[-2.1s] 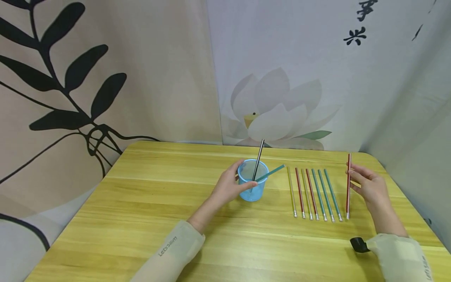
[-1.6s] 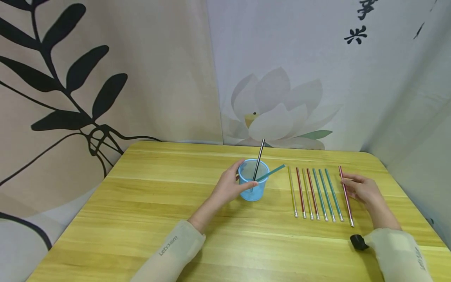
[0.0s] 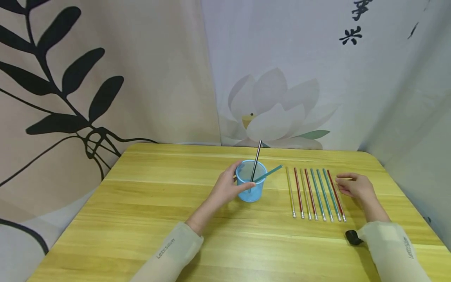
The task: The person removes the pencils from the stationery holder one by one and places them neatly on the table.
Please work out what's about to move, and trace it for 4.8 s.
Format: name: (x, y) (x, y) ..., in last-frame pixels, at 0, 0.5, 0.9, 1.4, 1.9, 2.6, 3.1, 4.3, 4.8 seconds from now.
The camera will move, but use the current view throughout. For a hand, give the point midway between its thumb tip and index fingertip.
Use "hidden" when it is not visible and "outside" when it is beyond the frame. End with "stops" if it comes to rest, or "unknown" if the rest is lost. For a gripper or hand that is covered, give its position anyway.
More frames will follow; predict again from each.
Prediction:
teal pencil: (264, 176) (264, 176) (264, 176) (264, 176) (264, 176) (265, 174) (289, 153) (352, 192) (345, 196)
right hand: (332, 178) (323, 170) (312, 167) (294, 167) (273, 170) (265, 170) (296, 144) (341, 173) (334, 180)

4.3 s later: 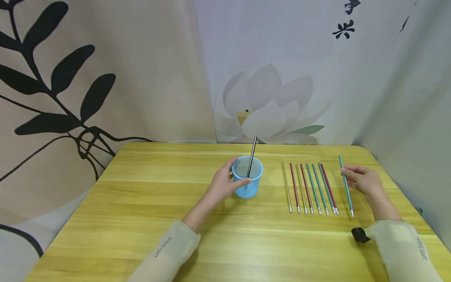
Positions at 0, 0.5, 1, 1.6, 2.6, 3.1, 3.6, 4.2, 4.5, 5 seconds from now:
teal pencil: (347, 186) (340, 190) stops
right hand: (336, 168) (329, 175) (328, 175) (325, 175) (326, 175) (326, 165) (300, 157) (269, 154) (261, 155) (249, 154)

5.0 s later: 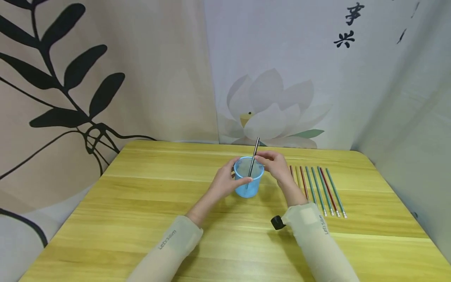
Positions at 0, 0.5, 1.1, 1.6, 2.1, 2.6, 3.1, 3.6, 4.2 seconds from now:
black and silver striped pencil: (252, 163) (254, 162) (259, 155) (269, 147) (285, 140) (299, 142) (312, 147) (322, 156) hidden
right hand: (251, 155) (252, 152) (259, 145) (270, 139) (285, 132) (299, 132) (311, 137) (320, 144) unknown

